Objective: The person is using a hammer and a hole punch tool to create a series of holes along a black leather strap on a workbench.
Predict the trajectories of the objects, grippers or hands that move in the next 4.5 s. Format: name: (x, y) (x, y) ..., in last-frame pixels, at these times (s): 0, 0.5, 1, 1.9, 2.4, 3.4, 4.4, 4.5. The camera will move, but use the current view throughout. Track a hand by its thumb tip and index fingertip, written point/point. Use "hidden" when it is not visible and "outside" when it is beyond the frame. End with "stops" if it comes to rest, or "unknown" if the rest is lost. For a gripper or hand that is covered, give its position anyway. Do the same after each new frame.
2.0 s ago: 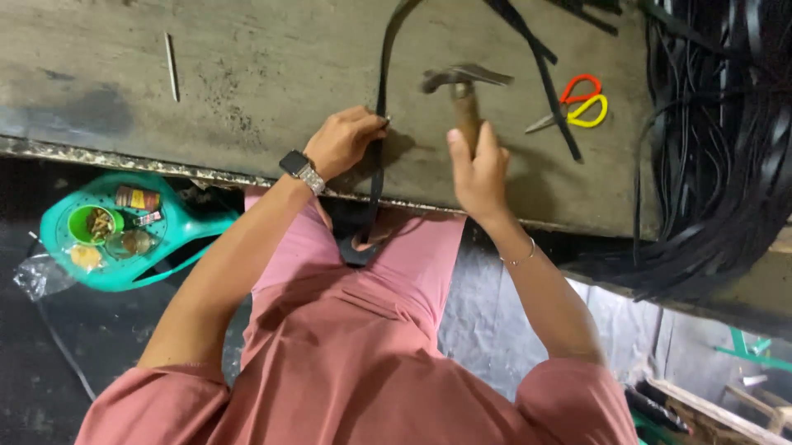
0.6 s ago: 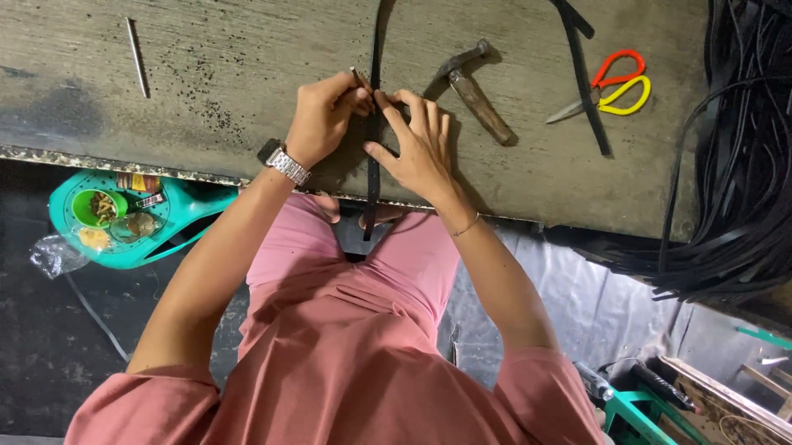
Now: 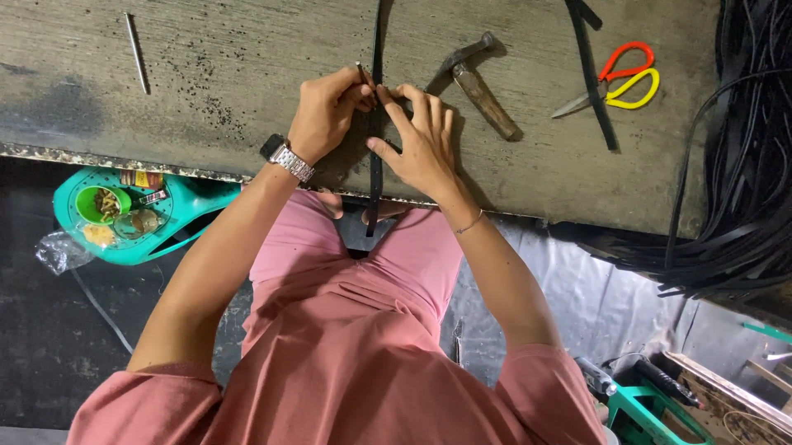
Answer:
hammer with wooden handle: (476, 88) (476, 88) (482, 80) (511, 58) (506, 66) stops
thin metal hole punch: (363, 75) (371, 84) (376, 90) (383, 98) (382, 95) (363, 204) (356, 218) (346, 217)
black leather strap: (377, 52) (378, 45) (380, 44) (382, 42) (382, 39) (382, 60) (370, 61) (366, 65)
left hand: (365, 83)/(366, 94) (369, 95)/(372, 100) (372, 98)/(373, 106) (381, 107)/(381, 100) (381, 98)/(383, 98) (380, 207)/(369, 204) (359, 222)/(360, 225) (351, 221)/(352, 224)
right hand: (366, 140)/(379, 92) (432, 107)/(443, 81) (453, 126)/(465, 123) (496, 87)/(520, 77) (381, 127)/(387, 108) (402, 176)/(439, 143) (241, 132)/(300, 75) (181, 122)/(224, 51)

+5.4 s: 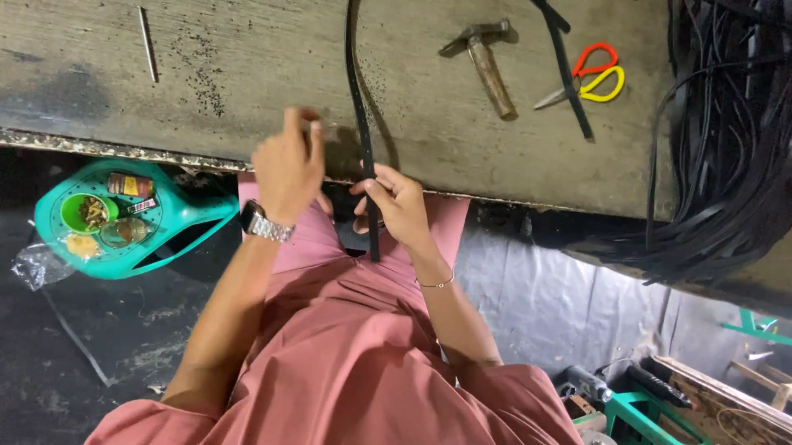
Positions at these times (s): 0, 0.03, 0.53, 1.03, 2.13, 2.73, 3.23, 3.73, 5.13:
black leather strap: (353, 74) (353, 77) (351, 82) (381, 98) outside stops
black leather strap: hidden hidden hidden hidden hidden hidden hidden (633, 234) (385, 67)
left hand: (324, 128)/(314, 122) (315, 126)/(305, 115) (360, 143)/(375, 155) (317, 5)/(328, 8) outside (514, 143)/(519, 146) (643, 205)/(648, 214) (606, 237)/(610, 240) (367, 190)/(370, 209)
right hand: (361, 189)/(356, 167) (364, 186)/(360, 164) (385, 193)/(384, 158) (469, 191)/(455, 165) outside (517, 156)/(539, 143) (674, 243)/(679, 238) (636, 244)/(629, 238) outside

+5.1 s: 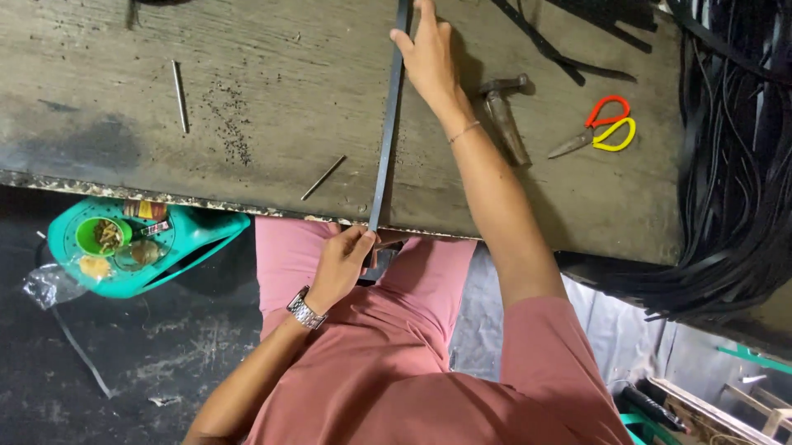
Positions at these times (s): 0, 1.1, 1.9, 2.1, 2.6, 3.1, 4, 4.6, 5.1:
hammer with wooden handle: (504, 120) (504, 120) (504, 120) (504, 120) (504, 120) (504, 120) (504, 120) (504, 120) (468, 162)
thin metal hole punch: (323, 178) (326, 143) (354, 142) (360, 144) (363, 148) (366, 149) (372, 151) (379, 155) (386, 163)
black leather strap: (391, 111) (387, 139) (381, 145) (383, 145) (383, 145) (384, 145) (384, 139) stops
left hand: (373, 234)/(375, 252) (325, 152)/(313, 151) (362, 151)/(360, 145) (371, 152)/(370, 147) (371, 151)/(372, 152) (373, 152)/(375, 155) (372, 161)/(373, 166) (375, 167)/(378, 170) (381, 167)/(386, 166)
right hand: (395, 29)/(411, 2) (370, 184)/(383, 133) (364, 205)/(372, 135) (364, 195)/(381, 127) (364, 198)/(381, 127) (369, 199)/(381, 128) (371, 200)/(381, 130) (454, 127)/(477, 102) (459, 182)/(469, 185)

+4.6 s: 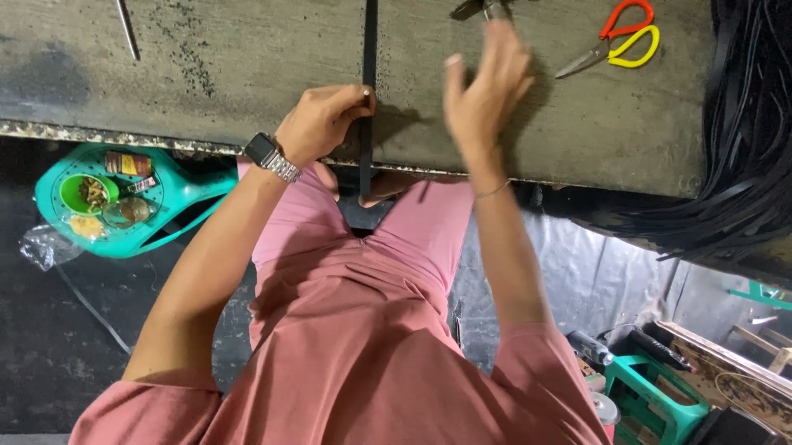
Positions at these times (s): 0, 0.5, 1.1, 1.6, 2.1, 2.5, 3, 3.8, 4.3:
hammer with wooden handle: (490, 11) (450, 101) (413, 137) (469, 63) (469, 63) (469, 63) (469, 63) (470, 109) (421, 109)
thin metal hole punch: (368, 95) (373, 104) (366, 109) (372, 108) (321, 32) (351, 72) (354, 70) (374, 89) (370, 92)
left hand: (362, 106)/(364, 109) (368, 106)/(372, 105) (370, 110)/(372, 107) (370, 114)/(372, 108) (327, 37)/(332, 54) (359, 77)/(357, 84) (359, 77)/(359, 87) (366, 93)/(369, 92) (367, 91)/(373, 88)
right hand: (449, 57)/(477, 25) (452, 118)/(465, 123) (430, 153)/(454, 167) (410, 103)/(403, 70) (363, 127)/(367, 96) (360, 133)/(365, 79) (361, 132)/(365, 78) (444, 136)/(454, 135) (426, 140)/(436, 164)

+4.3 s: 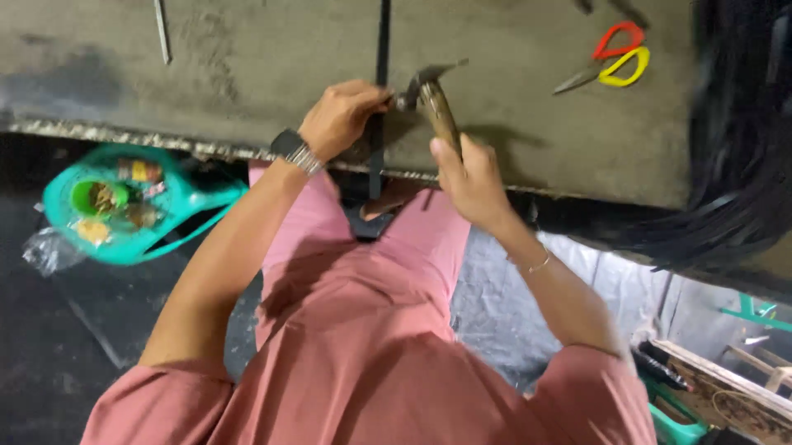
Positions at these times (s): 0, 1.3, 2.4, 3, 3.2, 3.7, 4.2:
hammer with wooden handle: (437, 111) (494, 74) (494, 74) (490, 63) (428, 81) (478, 66) (441, 95)
thin metal hole punch: (387, 96) (361, 36) (379, 63) (391, 79) (386, 84) (397, 86) (393, 86)
black leather strap: (382, 64) (387, 61) (387, 50) (387, 48) (385, 47) (391, 43) (386, 47)
left hand: (385, 96)/(390, 93) (373, 41)/(374, 57) (382, 72)/(383, 79) (384, 81)/(389, 78) (386, 81)/(393, 79) (392, 89)/(392, 97) (398, 93)/(389, 88)
right hand: (440, 141)/(448, 164) (380, 113)/(387, 75) (381, 114)/(389, 75) (474, 93)/(487, 105) (438, 108)/(455, 117) (460, 105)/(471, 123) (435, 121)/(455, 136)

